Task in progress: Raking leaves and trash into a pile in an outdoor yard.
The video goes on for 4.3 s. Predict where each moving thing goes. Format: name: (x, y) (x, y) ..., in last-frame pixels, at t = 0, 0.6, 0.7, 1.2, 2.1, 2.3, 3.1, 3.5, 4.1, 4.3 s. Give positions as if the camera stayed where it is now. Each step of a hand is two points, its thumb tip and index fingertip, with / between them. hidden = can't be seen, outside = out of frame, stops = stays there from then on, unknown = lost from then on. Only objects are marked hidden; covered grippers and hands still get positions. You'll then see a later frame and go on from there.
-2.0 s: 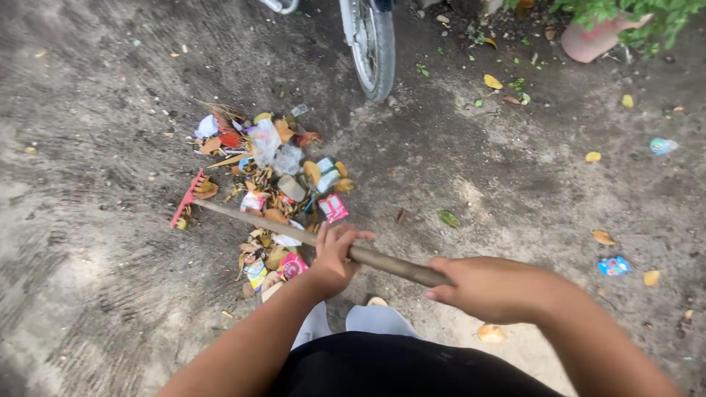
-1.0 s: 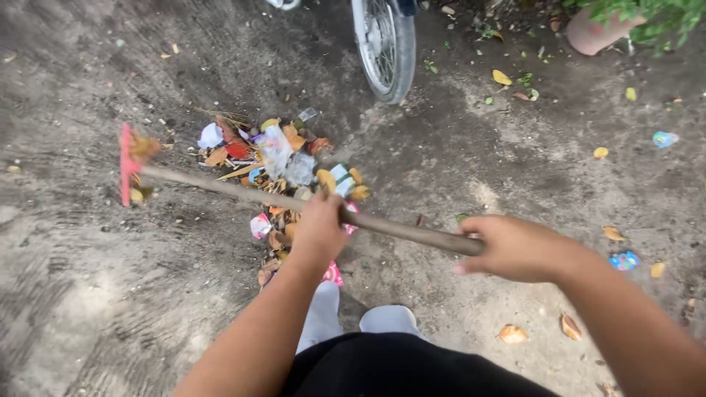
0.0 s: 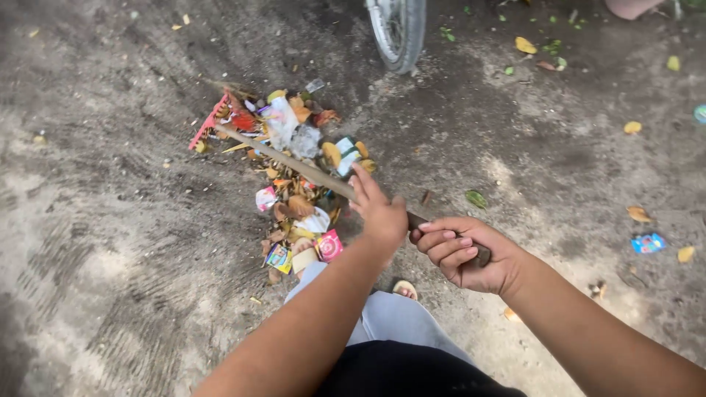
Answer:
red rake with wooden handle: (325, 181) (453, 229) (454, 239) (317, 149) (379, 200) (433, 222) (311, 173) (224, 116) (407, 186) (511, 251)
pile of leaves and wrappers: (292, 176) (370, 198) (369, 196) (324, 163) (349, 182) (368, 197) (336, 156) (336, 156) (362, 190) (392, 222)
left hand: (397, 198)/(354, 165) (466, 226)/(457, 228) (465, 240)/(467, 245) (355, 169)/(364, 179) (437, 255)/(434, 223) (489, 301)/(488, 239) (349, 232)/(349, 218) (295, 158)/(278, 157) (447, 208)/(436, 202) (475, 227)/(459, 233)
right hand: (427, 224)/(422, 230) outside outside (424, 261)/(443, 272) (478, 314)/(471, 310) (579, 368)/(557, 358) (446, 326)/(424, 304) (281, 207)/(279, 151) (611, 217)/(605, 269) outside

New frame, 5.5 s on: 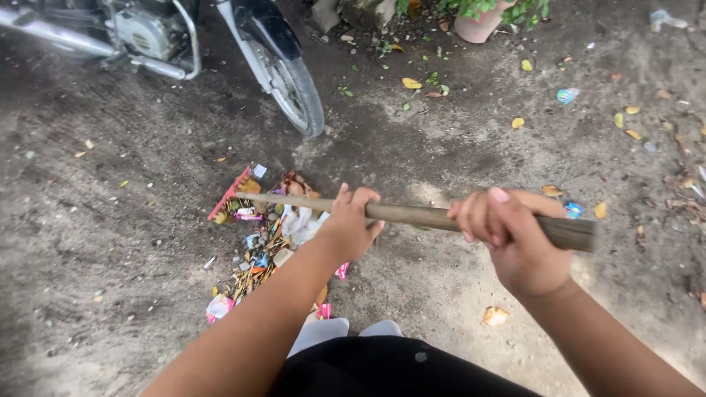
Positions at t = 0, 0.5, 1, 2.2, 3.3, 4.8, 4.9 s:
red rake with wooden handle: (327, 205) (340, 252) (462, 300) outside (678, 390) outside (679, 388)
pile of leaves and wrappers: (276, 240) (274, 263) (385, 322) outside outside (534, 387) outside
left hand: (379, 226)/(372, 199) (332, 252)/(336, 243) (429, 287)/(432, 279) (388, 350)/(384, 349) (559, 349)/(563, 343) (553, 377)/(544, 358) (612, 368)/(601, 351)
right hand: (498, 193)/(502, 242) (526, 319)/(518, 364) (603, 341)/(613, 382) outside outside outside outside

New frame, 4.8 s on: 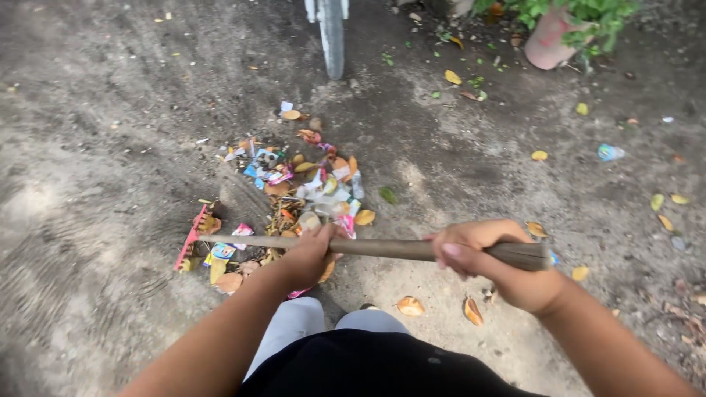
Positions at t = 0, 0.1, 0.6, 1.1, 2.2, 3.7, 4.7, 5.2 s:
red rake with wooden handle: (342, 246) (393, 256) (389, 221) (264, 150) (445, 181) (337, 139) (424, 226) (377, 197)
pile of leaves and wrappers: (289, 210) (307, 220) (296, 183) (296, 183) (325, 170) (318, 186) (318, 210) (287, 200)
left hand: (340, 255)/(344, 240) (387, 265)/(388, 250) (389, 235)/(394, 227) (303, 192)/(303, 180) (437, 193)/(433, 191) (330, 149)/(324, 145) (418, 239)/(414, 237) (392, 205)/(377, 209)
right hand: (451, 247)/(473, 278) (570, 253)/(590, 300) outside/(683, 306) (327, 191)/(328, 211) outside/(705, 308) (652, 212)/(534, 244) (636, 216)/(628, 262) (704, 171)/(649, 241)

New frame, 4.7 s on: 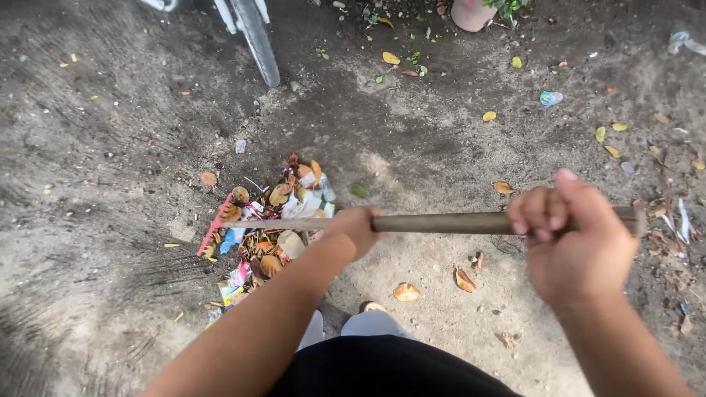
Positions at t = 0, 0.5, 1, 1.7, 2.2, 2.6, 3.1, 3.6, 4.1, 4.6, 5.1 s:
red rake with wooden handle: (382, 224) (322, 214) (204, 177) (460, 188) (469, 125) (465, 56) outside outside (633, 38) outside outside
pile of leaves and wrappers: (274, 234) (237, 237) (251, 221) (366, 174) (267, 217) (267, 217) hidden hidden hidden hidden hidden
left hand: (383, 234)/(379, 232) (346, 211)/(331, 218) (264, 212)/(258, 191) (389, 194)/(398, 196) (476, 157)/(479, 159) (491, 103)/(490, 108) (484, 30)/(482, 39) (521, 22)/(518, 35) (601, 65)/(604, 68) (696, 16)/(697, 21) outside
right hand: (563, 175)/(565, 220) (601, 134)/(570, 210) (300, 183)/(306, 211) outside outside (638, 107)/(646, 134) (564, 4)/(567, 28) outside outside outside outside

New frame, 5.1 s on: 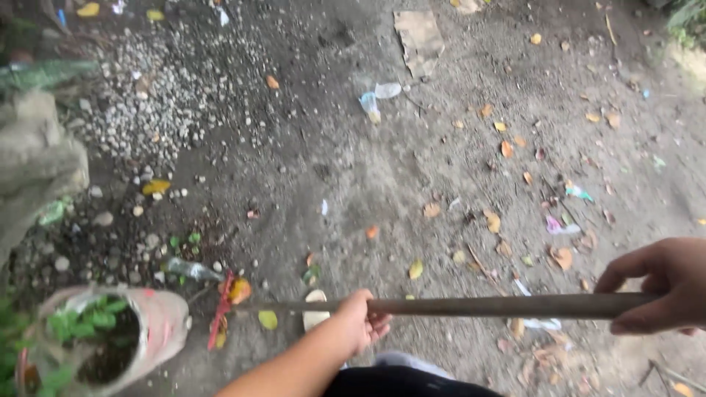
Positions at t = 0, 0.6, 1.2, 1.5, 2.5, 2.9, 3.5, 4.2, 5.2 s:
red rake with wooden handle: (381, 305) (358, 131) outside outside outside outside outside outside outside
left hand: (369, 291)/(378, 300) (348, 168)/(354, 176) outside outside outside outside outside outside outside
right hand: (618, 325)/(605, 297) (471, 5)/(466, 10) outside outside outside outside outside outside outside

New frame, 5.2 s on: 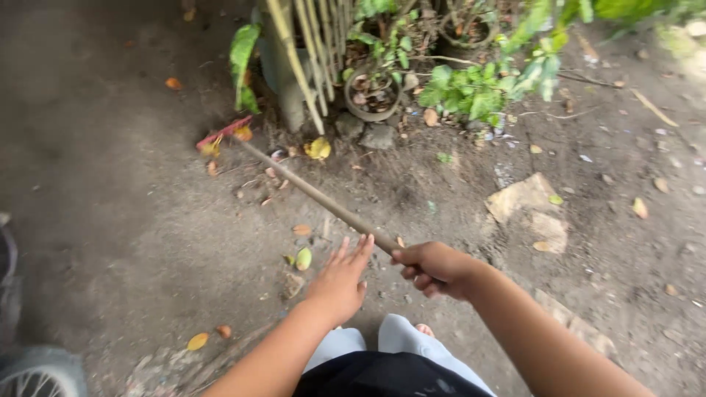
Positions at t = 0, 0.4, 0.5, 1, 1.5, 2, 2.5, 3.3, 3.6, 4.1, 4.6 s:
red rake with wooden handle: (333, 207) (440, 231) (450, 238) (386, 254) (276, 225) (383, 246) (492, 235) (348, 196) (398, 192) (557, 264) (550, 285)
left hand: (364, 285)/(371, 237) (491, 275)/(505, 247) (504, 275)/(499, 263) (437, 297)/(432, 292) (324, 264)/(327, 255) (437, 282)/(446, 252) (490, 232)/(469, 244) (349, 203)/(345, 186) (389, 262)/(388, 200) (530, 252)/(512, 251) (503, 251)/(478, 269)
right hand: (398, 257)/(395, 267) (616, 317)/(605, 308) (686, 358)/(677, 336) (599, 389)/(591, 368) (369, 289)/(360, 276) (511, 304)/(503, 292) outside (402, 225)/(411, 250) (488, 194)/(484, 224) outside outside

